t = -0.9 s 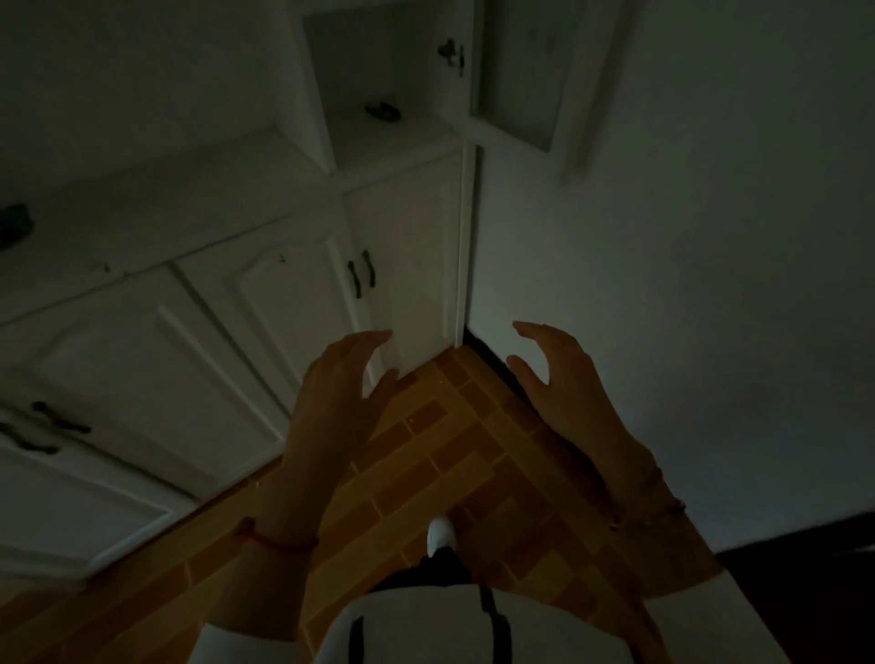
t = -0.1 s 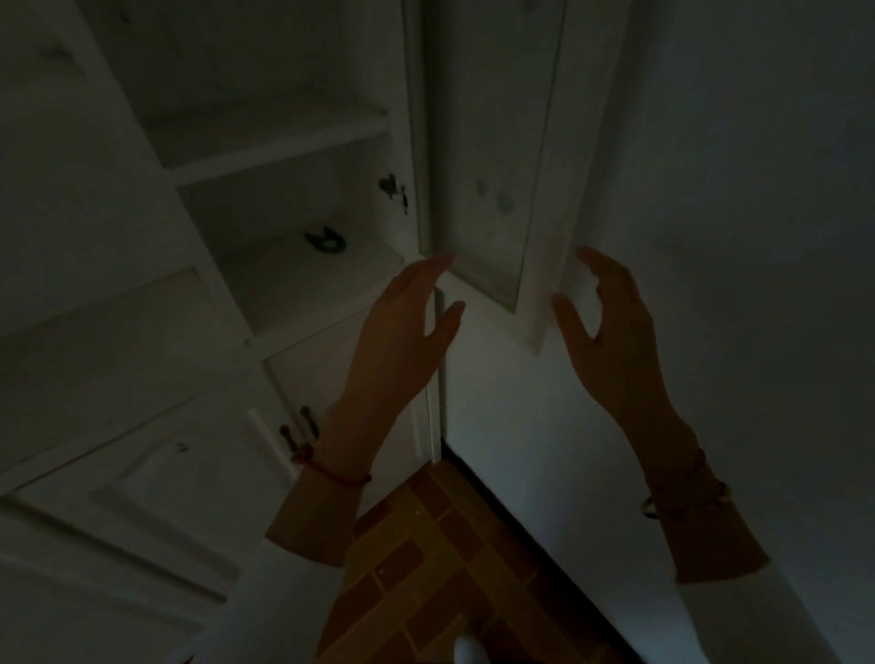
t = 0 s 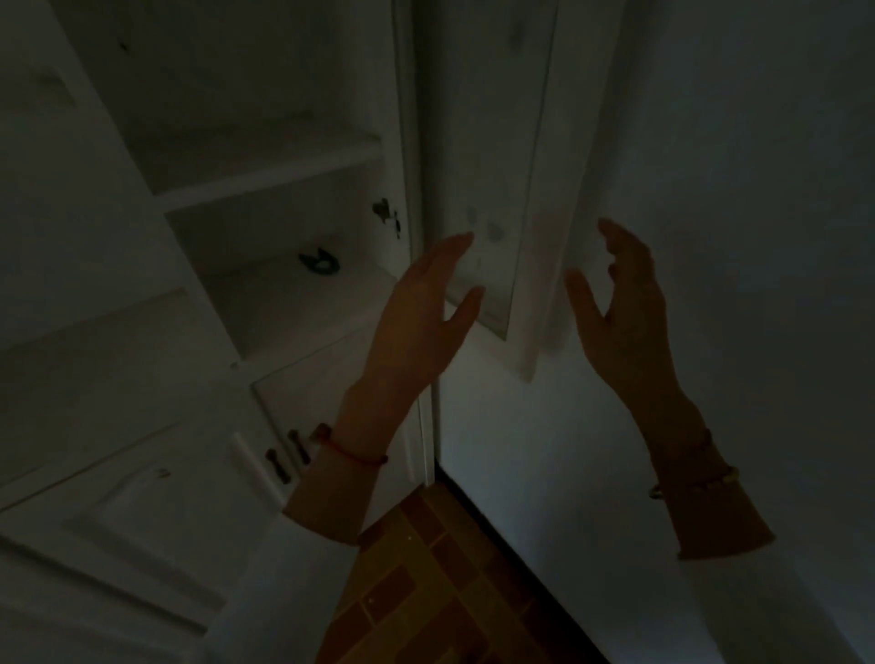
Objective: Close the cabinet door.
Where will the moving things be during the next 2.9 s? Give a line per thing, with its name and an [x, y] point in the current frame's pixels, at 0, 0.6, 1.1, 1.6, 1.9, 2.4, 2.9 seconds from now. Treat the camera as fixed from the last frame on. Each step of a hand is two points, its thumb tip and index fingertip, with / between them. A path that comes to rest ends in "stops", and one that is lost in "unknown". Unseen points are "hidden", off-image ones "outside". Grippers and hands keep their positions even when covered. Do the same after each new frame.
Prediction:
white glass-paneled cabinet door: [495, 164] [490, 122] [417, 104] [315, 95] [307, 89] [325, 85] [325, 74]
left hand: [477, 287]/[464, 238] [553, 221]/[537, 163] [475, 245]/[434, 181] [269, 245]/[228, 202] [194, 232]/[143, 182] [162, 215]/[124, 173] [160, 213]/[122, 170]
right hand: [574, 270]/[606, 226] [591, 148]/[604, 113] [482, 194]/[476, 140] [257, 192]/[240, 127] [162, 180]/[145, 114] [133, 168]/[120, 108] [132, 165]/[112, 105]

